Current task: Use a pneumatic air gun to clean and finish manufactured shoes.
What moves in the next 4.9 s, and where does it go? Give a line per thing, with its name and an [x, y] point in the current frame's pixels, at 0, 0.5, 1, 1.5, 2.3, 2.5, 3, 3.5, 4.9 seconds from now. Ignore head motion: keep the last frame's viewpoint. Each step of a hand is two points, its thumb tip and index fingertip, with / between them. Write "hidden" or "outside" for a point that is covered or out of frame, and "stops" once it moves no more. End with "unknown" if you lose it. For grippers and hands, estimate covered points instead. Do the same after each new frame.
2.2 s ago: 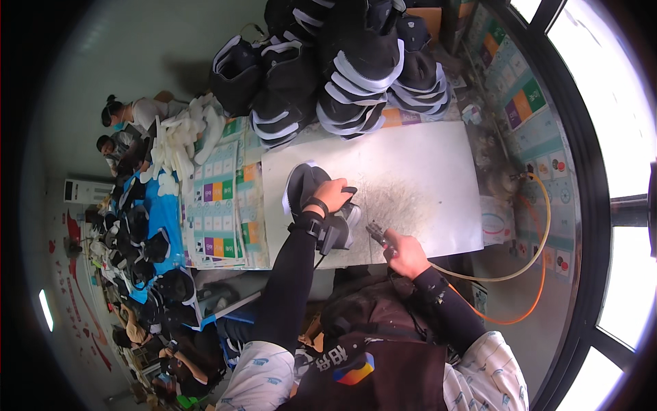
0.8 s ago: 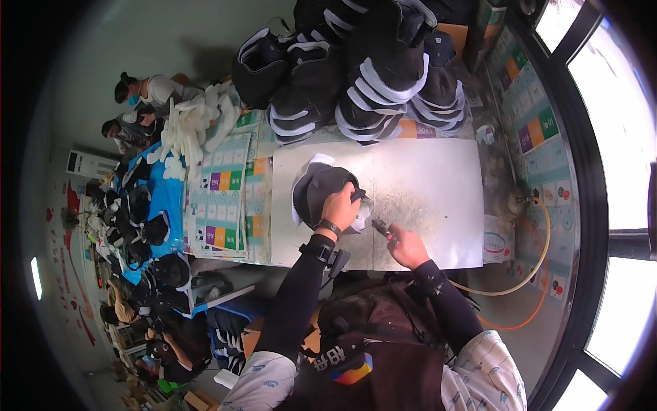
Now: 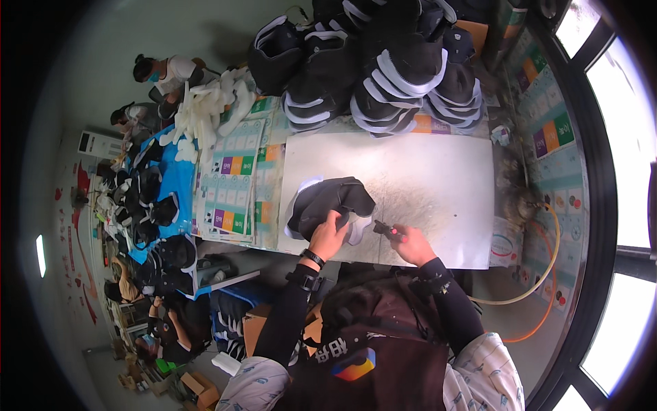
pneumatic air gun with hoses: [387, 230] [384, 239] [384, 246] [443, 219] [452, 234] [452, 234] [452, 234] [447, 223] [400, 241]
black shoe upper with pale lining: [327, 207] [330, 216] [329, 217] [315, 208] [352, 229] [346, 228] [333, 222] [330, 216] [343, 209]
left hand: [347, 221]/[338, 215] [347, 235]/[339, 228] [347, 235]/[339, 228] [313, 217]/[307, 212] [312, 241]/[310, 237] [309, 241]/[310, 238] [292, 234]/[300, 232] [293, 209]/[297, 212] [312, 198]/[313, 202]
right hand: [394, 239]/[392, 232] [392, 246]/[389, 238] [393, 253]/[390, 245] [439, 232]/[447, 220] [377, 196]/[388, 212] [379, 196]/[391, 209] [360, 257]/[360, 211] [453, 238]/[456, 220] [406, 250]/[405, 240]

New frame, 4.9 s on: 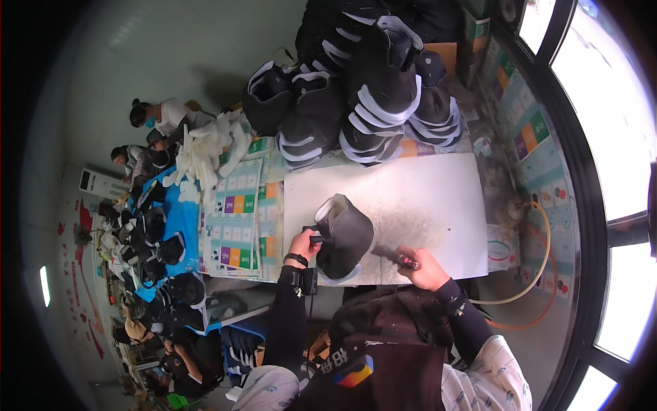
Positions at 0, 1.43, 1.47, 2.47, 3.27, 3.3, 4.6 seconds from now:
pneumatic air gun with hoses: [395, 257] [398, 260] [400, 257] [411, 259] [415, 257] [413, 259] [404, 260]
black shoe upper with pale lining: [343, 237] [333, 222] [332, 222] [333, 219] [337, 222] [336, 222] [343, 224]
left hand: [313, 229]/[314, 233] [302, 218]/[302, 215] [302, 218]/[302, 216] [304, 210]/[305, 204] [311, 210]/[313, 204] [311, 210]/[313, 204] [321, 217]/[331, 215]
right hand: [404, 266]/[402, 257] [404, 265]/[399, 256] [405, 264]/[399, 254] [418, 268]/[411, 259] [418, 270]/[414, 262] [418, 270]/[413, 262] [411, 269]/[405, 261]

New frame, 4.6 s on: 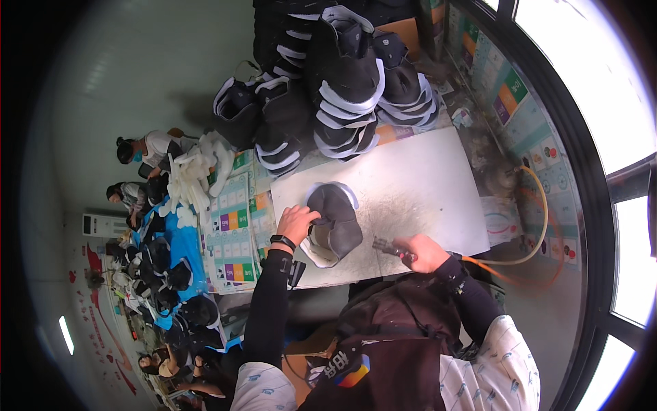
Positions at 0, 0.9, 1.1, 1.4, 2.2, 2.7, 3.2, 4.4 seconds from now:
pneumatic air gun with hoses: [392, 250] [460, 206] hidden hidden hidden hidden hidden hidden
black shoe upper with pale lining: [332, 222] [305, 240] [293, 262] [290, 287] [267, 330] [268, 346] [266, 328] [268, 326]
left hand: [309, 218]/[318, 214] [278, 243]/[273, 242] [271, 270]/[272, 269] [269, 292]/[273, 291] [261, 335]/[263, 335] [264, 351]/[267, 346] [262, 338]/[266, 339] [265, 336]/[268, 336]
right hand: [405, 256]/[397, 249] [458, 215]/[454, 202] [447, 211]/[444, 208] [436, 207]/[430, 199] [308, 235]/[302, 227] [288, 244]/[285, 235] [306, 246]/[301, 238] [295, 244]/[287, 237]

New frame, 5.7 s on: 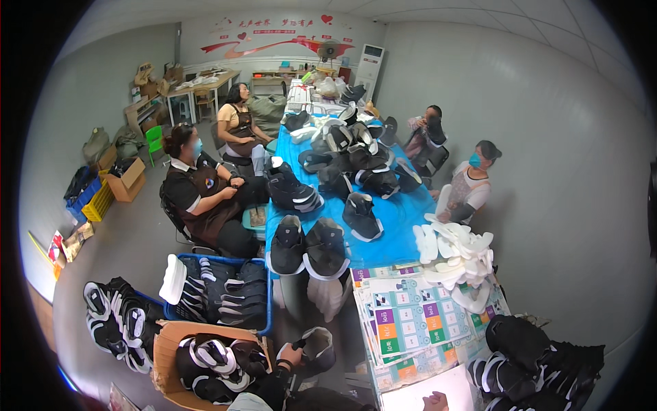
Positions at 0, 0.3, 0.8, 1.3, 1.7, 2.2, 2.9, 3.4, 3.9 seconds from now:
black shoe upper with pale lining: [313, 350] [312, 349] [314, 350] [315, 349] [313, 348] [312, 348] [367, 312] [386, 304] [380, 309]
left hand: [300, 345]/[296, 346] [299, 345]/[295, 344] [301, 345]/[297, 344] [302, 344]/[298, 345] [302, 343]/[298, 340] [303, 342]/[298, 340] [366, 299]/[360, 299] [395, 289]/[384, 298] [446, 179]/[443, 174]
right hand: [425, 400]/[434, 395] [434, 397]/[437, 393] [431, 398]/[436, 393] [431, 398]/[435, 394] [428, 397]/[430, 393] [424, 396]/[428, 392] [431, 398]/[434, 396] [435, 367]/[435, 364] [432, 350]/[435, 346]

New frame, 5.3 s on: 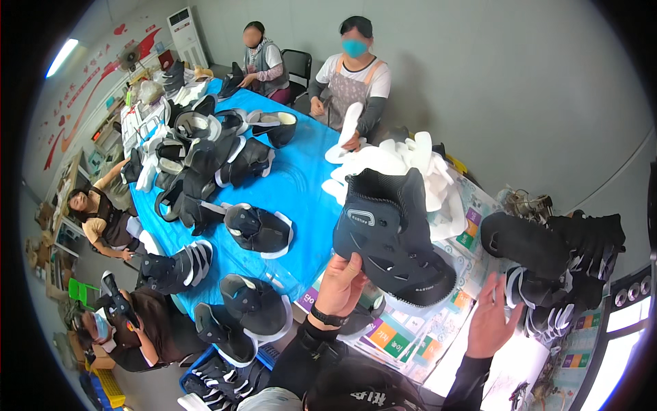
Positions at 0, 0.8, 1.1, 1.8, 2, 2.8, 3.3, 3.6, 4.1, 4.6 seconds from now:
black shoe upper with white logo: [391, 238] [382, 312] [393, 320] [392, 319] [395, 318] [376, 276] [339, 231] [322, 192] [316, 164] [330, 145]
left hand: [354, 252]/[365, 243] [350, 309]/[361, 294] [351, 305]/[368, 291] [354, 291]/[373, 285] [355, 291]/[373, 285] [347, 268]/[359, 258] [323, 232]/[325, 234] [313, 201]/[314, 200] [303, 165]/[309, 169] [314, 149]/[319, 152]
right hand: [521, 298]/[503, 274] [418, 320]/[437, 304] [415, 323]/[435, 310] [411, 303]/[427, 286] [412, 305]/[428, 286] [480, 312]/[548, 303] [425, 319]/[427, 306] [435, 324]/[440, 314] [430, 327]/[436, 318] [443, 338]/[448, 330]

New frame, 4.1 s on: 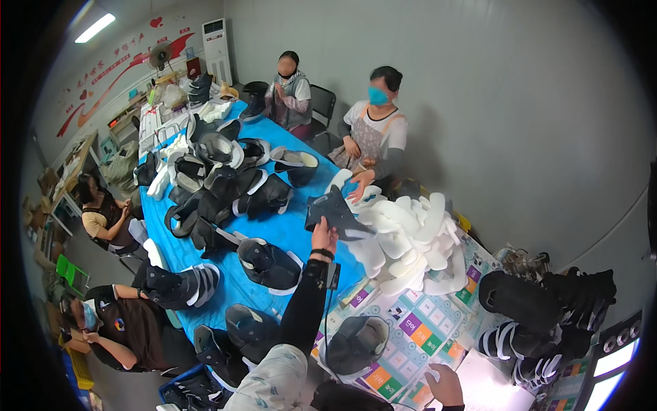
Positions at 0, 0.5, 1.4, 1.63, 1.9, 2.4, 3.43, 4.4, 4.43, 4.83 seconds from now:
black shoe upper with white logo: [336, 215] [350, 197] [346, 209] [346, 209] [346, 209] hidden hidden hidden hidden hidden
left hand: [322, 213]/[327, 217] [333, 197]/[338, 201] [316, 403]/[318, 398] outside outside outside outside [210, 404]/[208, 393] outside/[202, 401] outside
right hand: [426, 373]/[432, 365] [437, 384]/[441, 377] [395, 382]/[395, 373] [376, 386]/[375, 379] [365, 375]/[365, 370] outside outside outside outside outside

